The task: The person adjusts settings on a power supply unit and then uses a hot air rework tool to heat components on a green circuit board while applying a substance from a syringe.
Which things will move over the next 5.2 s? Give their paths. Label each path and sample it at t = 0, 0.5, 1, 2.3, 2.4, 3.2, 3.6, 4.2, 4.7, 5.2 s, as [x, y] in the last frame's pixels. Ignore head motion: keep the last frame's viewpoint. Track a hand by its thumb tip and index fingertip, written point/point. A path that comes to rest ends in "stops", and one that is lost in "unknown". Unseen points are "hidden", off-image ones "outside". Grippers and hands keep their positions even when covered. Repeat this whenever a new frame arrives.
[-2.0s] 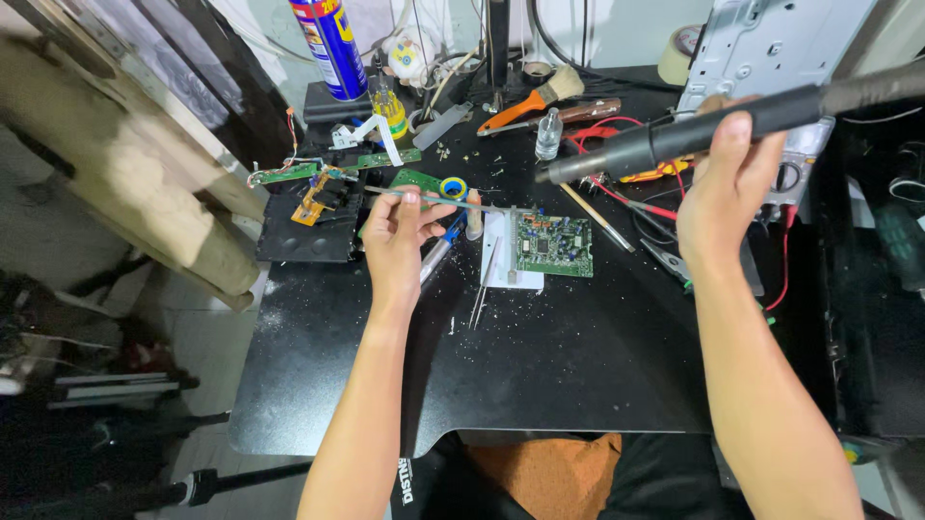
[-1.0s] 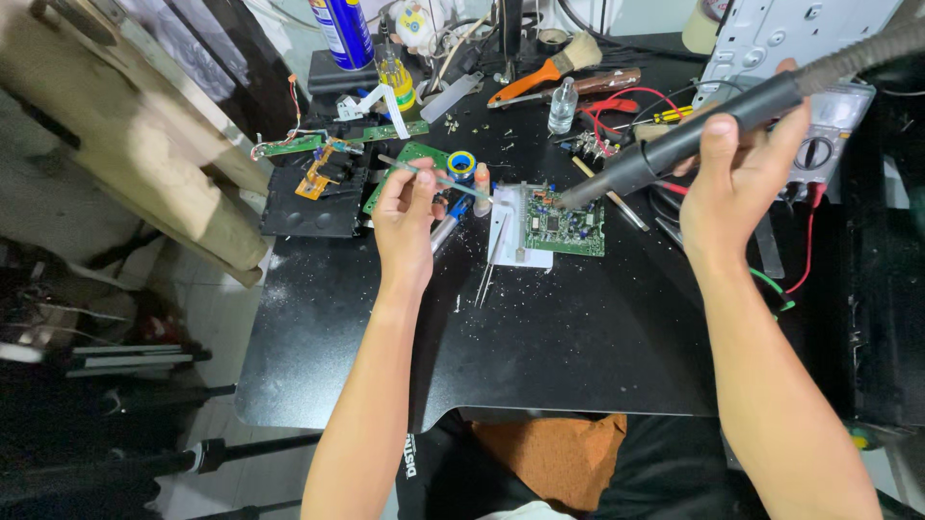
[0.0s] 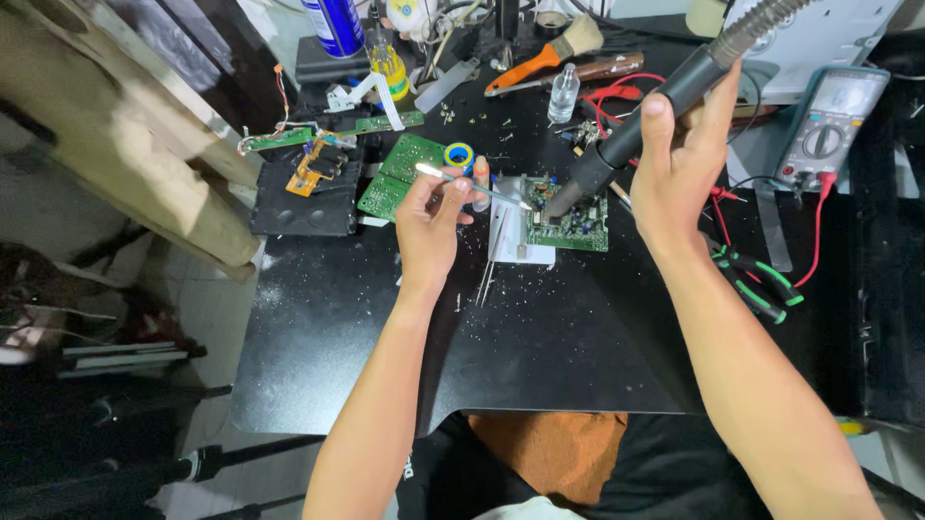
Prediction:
black hot air rework gun: [636, 131] [635, 144] [634, 145] [634, 150] stops
right hand: [657, 113]/[727, 58] [656, 122]/[729, 75] [651, 126]/[727, 77] [651, 131]/[724, 82] [649, 132]/[722, 81] [646, 130]/[717, 82] [640, 125]/[709, 79] [650, 128]/[709, 80] [644, 137]/[731, 91] [638, 131]/[732, 76]

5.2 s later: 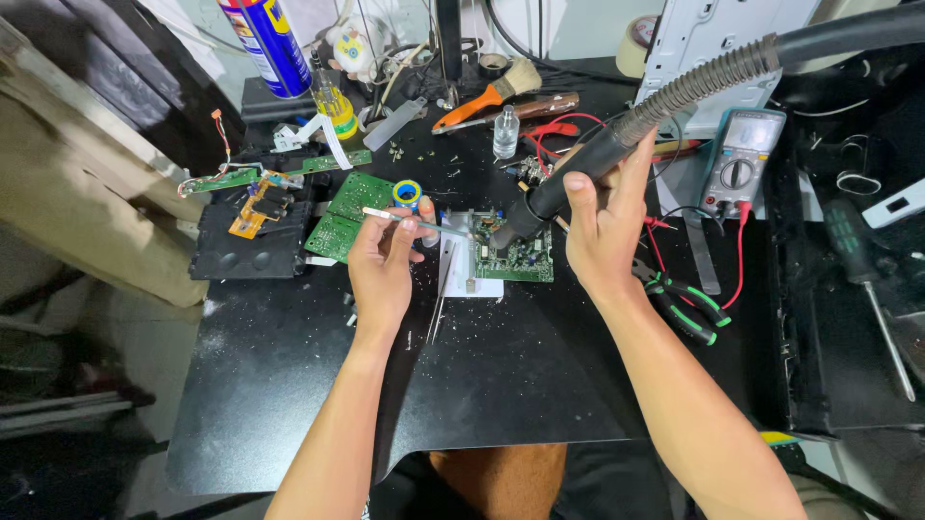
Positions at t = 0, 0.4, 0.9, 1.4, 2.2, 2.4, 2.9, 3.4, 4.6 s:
right hand: [571, 169]/[651, 119] [564, 145]/[655, 91] [569, 157]/[656, 106] [566, 158]/[645, 109] [568, 158]/[648, 107] [567, 157]/[647, 107] [571, 156]/[647, 108] [574, 157]/[652, 109] [554, 166]/[632, 116]

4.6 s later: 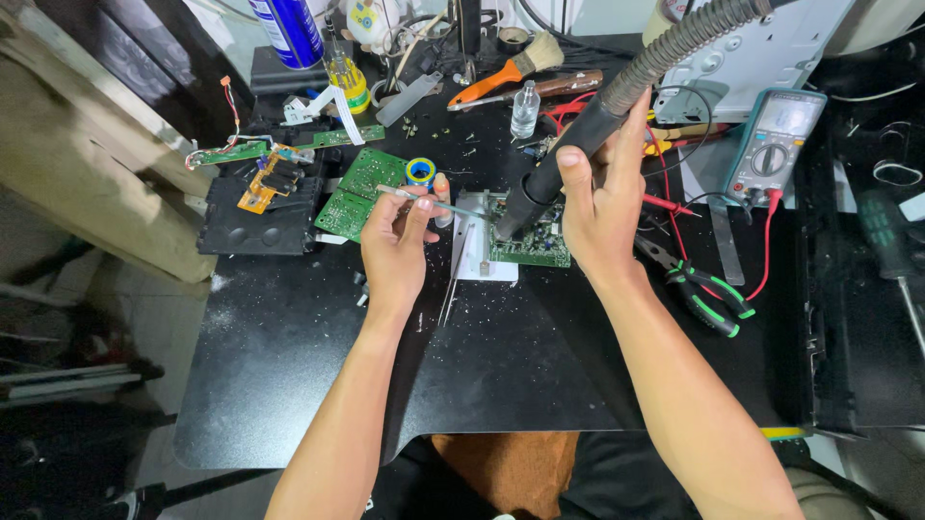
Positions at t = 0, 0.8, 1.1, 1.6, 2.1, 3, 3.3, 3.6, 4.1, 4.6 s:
black hot air rework gun: [559, 168] [571, 160] [568, 160] [560, 162] [557, 166] [574, 153] [571, 155] [564, 156] [561, 160] [570, 155]
right hand: [567, 145]/[651, 93] [582, 137]/[667, 89] [580, 138]/[665, 91] [573, 144]/[655, 92] [567, 144]/[651, 90] [588, 137]/[670, 83] [583, 134]/[666, 83] [579, 137]/[659, 86] [572, 139]/[656, 85] [583, 138]/[666, 81]

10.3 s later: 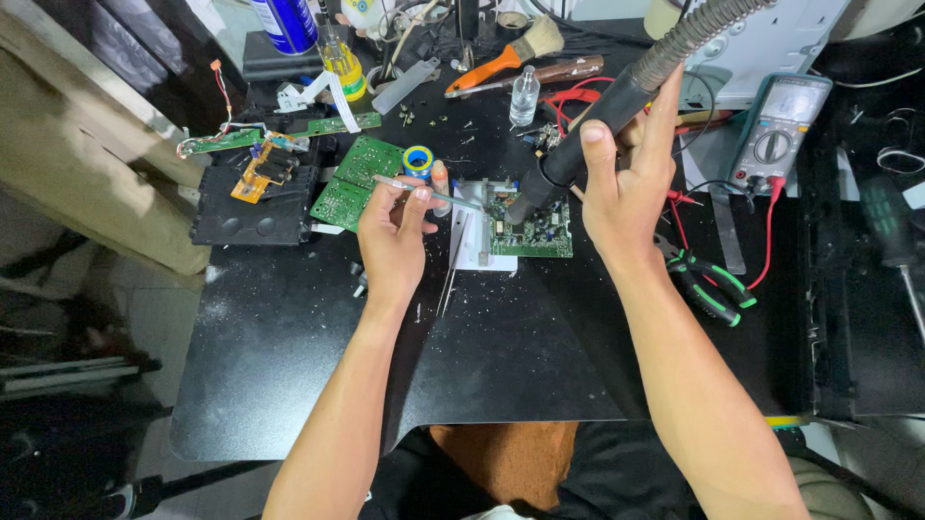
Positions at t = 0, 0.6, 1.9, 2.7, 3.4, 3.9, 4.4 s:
black hot air rework gun: [577, 146] [564, 152] [572, 149] [561, 157] [568, 155] [571, 149] [562, 154]
right hand: [592, 123]/[680, 70] [578, 132]/[665, 78] [586, 128]/[675, 75] [572, 136]/[660, 78] [577, 133]/[664, 74] [583, 128]/[671, 79] [576, 136]/[660, 80]

